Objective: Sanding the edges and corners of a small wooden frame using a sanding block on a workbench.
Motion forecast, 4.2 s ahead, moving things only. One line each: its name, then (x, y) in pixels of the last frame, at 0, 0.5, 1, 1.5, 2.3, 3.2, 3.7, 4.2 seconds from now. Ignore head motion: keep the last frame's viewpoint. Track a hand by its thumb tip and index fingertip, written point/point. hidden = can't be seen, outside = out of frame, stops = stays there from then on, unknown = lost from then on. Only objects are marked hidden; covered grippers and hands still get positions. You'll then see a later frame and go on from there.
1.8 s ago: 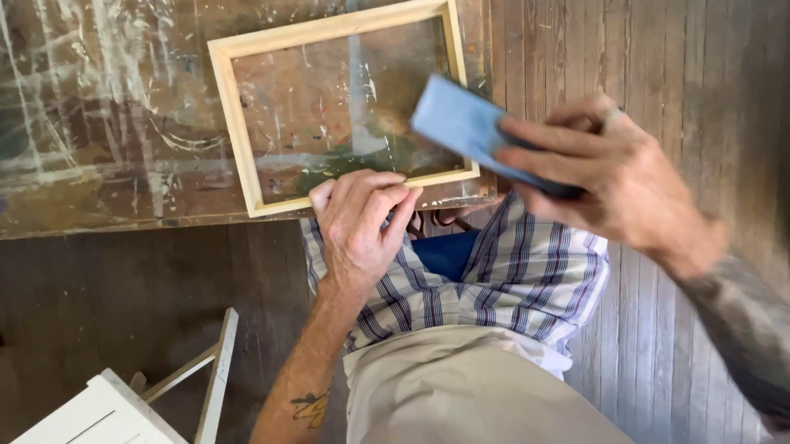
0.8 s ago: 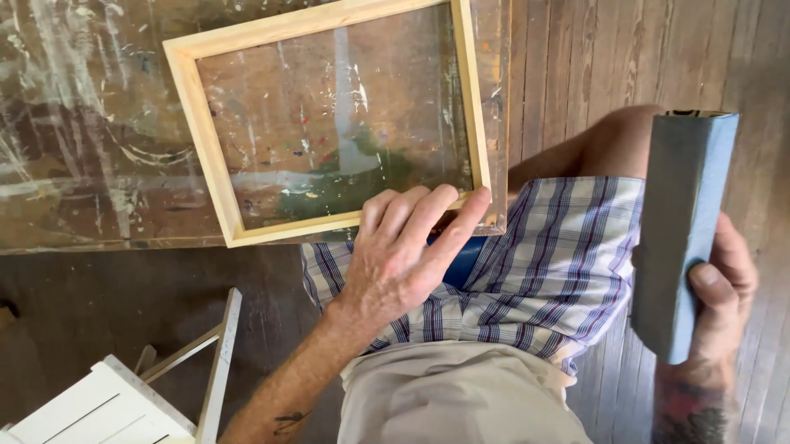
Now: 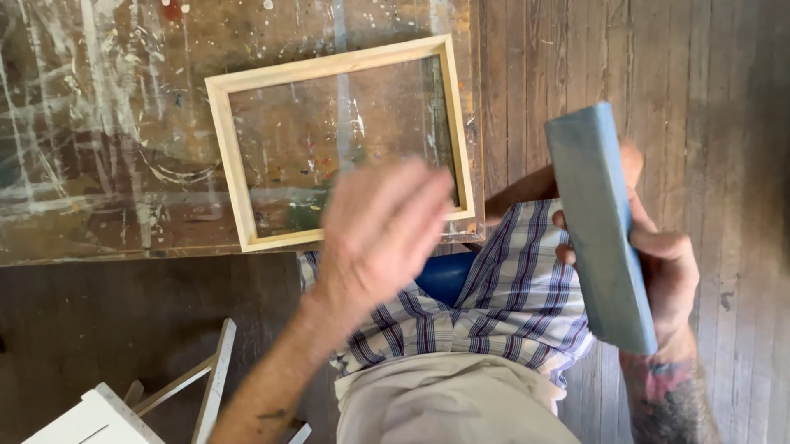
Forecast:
small rectangular wooden frame: (343, 144) (345, 147) (343, 148) (342, 147) (342, 147) (369, 136) stops
blue sanding block: (601, 231) (480, 129) (496, 192) (495, 189) (497, 170) (556, 189) (520, 187) (516, 186)
left hand: (447, 203)/(440, 178) (399, 118)/(400, 51) (384, 116)/(397, 49) (381, 107)/(393, 47) (387, 101)/(398, 50) (422, 50)/(448, 37) (440, 44)/(443, 40) (435, 46)/(437, 5)
right hand: (640, 237)/(587, 176) (472, 172)/(456, 114) (504, 231)/(473, 177) (493, 232)/(472, 178) (484, 214)/(475, 155) (540, 229)/(545, 173) (507, 244)/(502, 186) (505, 237)/(500, 179)

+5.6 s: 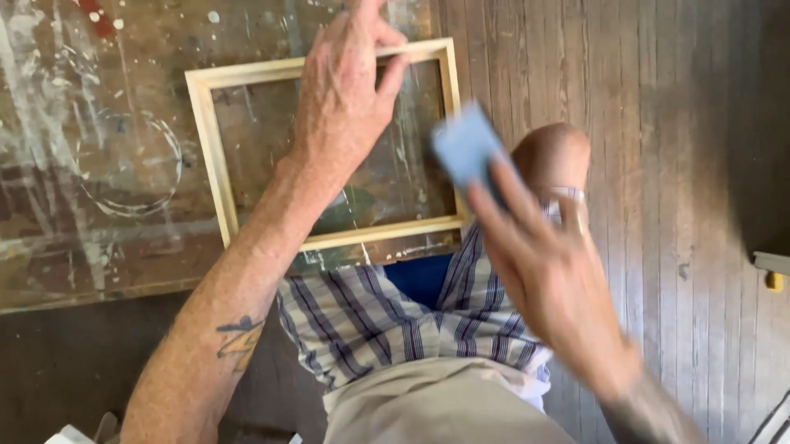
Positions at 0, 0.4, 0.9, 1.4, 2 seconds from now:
blue sanding block: (496, 187) (490, 166) (506, 231) (565, 187) (519, 199)
left hand: (402, 55)/outside (404, 53)/(389, 7) (401, 58)/outside (410, 59)/(416, 48) (418, 59)/(415, 49)
right hand: (492, 238)/(484, 182) (497, 217)/(482, 162) (500, 276)/(486, 228) (593, 174)/(594, 123) (539, 193)/(534, 148)

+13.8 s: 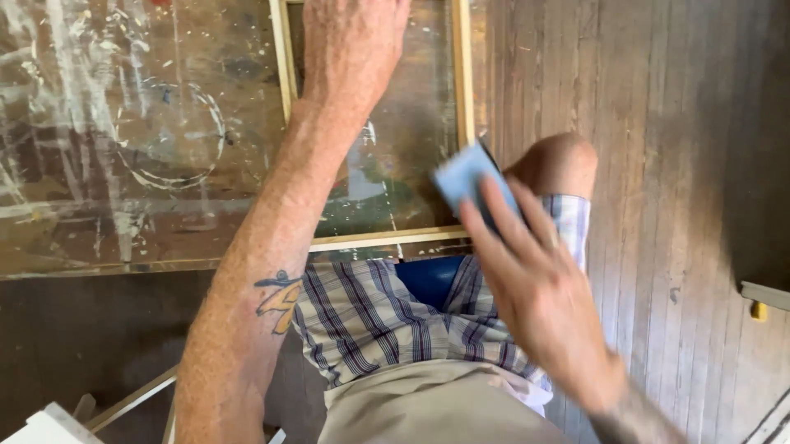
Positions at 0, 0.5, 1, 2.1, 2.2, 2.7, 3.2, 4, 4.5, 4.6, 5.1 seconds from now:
blue sanding block: (497, 222) (603, 113) (600, 216) (524, 153) (503, 126) (485, 98) (485, 137) (492, 74) (485, 71) (485, 163) (488, 148)
right hand: (484, 242)/(471, 188) (589, 113)/(617, 50) (602, 205)/(622, 164) (495, 183)/(506, 108) (471, 145)/(476, 73) (453, 91)/(452, 19) (455, 137)/(451, 64) (457, 83)/(453, 16) (457, 85)/(449, 15) (468, 170)/(452, 107) (486, 168)/(456, 106)

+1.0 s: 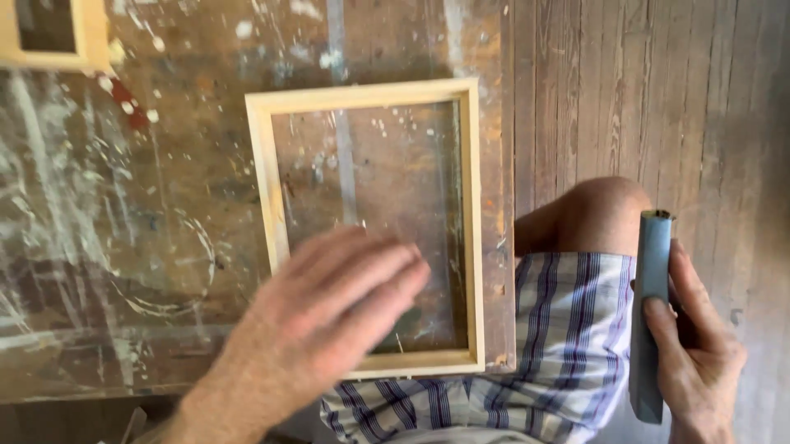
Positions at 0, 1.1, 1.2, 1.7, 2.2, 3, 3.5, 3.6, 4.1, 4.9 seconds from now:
small rectangular wooden frame: (374, 231) (374, 222) (374, 214) (386, 198) (390, 200) (391, 196) (384, 195) (386, 209) (387, 202) (384, 222)
blue sanding block: (650, 314) (556, 294) (529, 274) (506, 231) (507, 278) (515, 207) (507, 205) (508, 304) (511, 282) (654, 300)
left hand: (397, 296)/(420, 263) (408, 153)/(425, 94) (387, 105)/(414, 57) (396, 88)/(413, 47) (399, 85)/(412, 48) (395, 86)/(414, 52) (392, 90)/(415, 56) (388, 87)/(415, 54) (389, 89)/(419, 51) (407, 96)/(410, 71)
right hand: (653, 302)/(679, 253) (520, 316)/(532, 250) (490, 287)/(493, 221) (467, 220)/(465, 147) (471, 270)/(464, 200) (472, 214)/(465, 142) (472, 212)/(459, 147) (488, 299)/(466, 249) (510, 293)/(472, 243) (645, 277)/(667, 213)

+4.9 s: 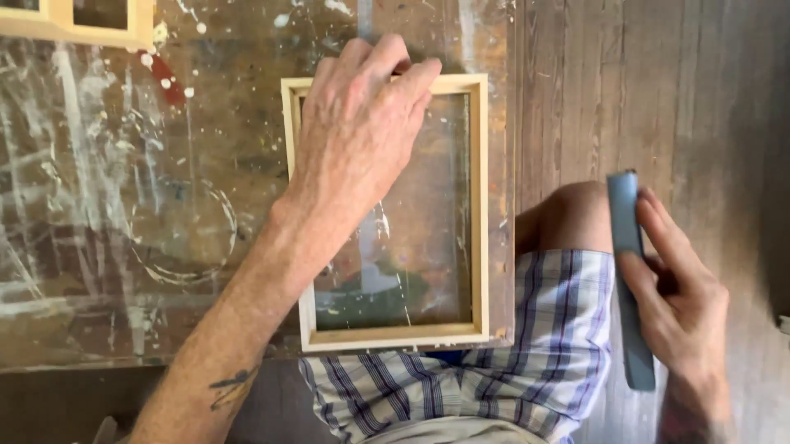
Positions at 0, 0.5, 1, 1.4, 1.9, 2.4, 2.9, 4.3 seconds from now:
small rectangular wooden frame: (390, 211) (394, 219) (373, 222) (373, 214) stops
blue sanding block: (632, 281) (634, 305) (573, 249) (558, 350) (552, 319) (546, 260) (545, 233) (537, 235)
left hand: (417, 95)/(421, 73) (319, 128)/(315, 93) (457, 154)/(462, 92) (426, 139)/(446, 106) (432, 135)/(442, 122) (428, 138)/(438, 130) (429, 137)/(442, 122) (433, 137)/(440, 121)
right hand: (624, 261)/(641, 204) (622, 290)/(644, 230) (535, 259)/(537, 197) (528, 362)/(514, 315) (518, 333)/(517, 283) (522, 286)/(509, 237) (503, 257)/(503, 203) (500, 260)/(498, 209)

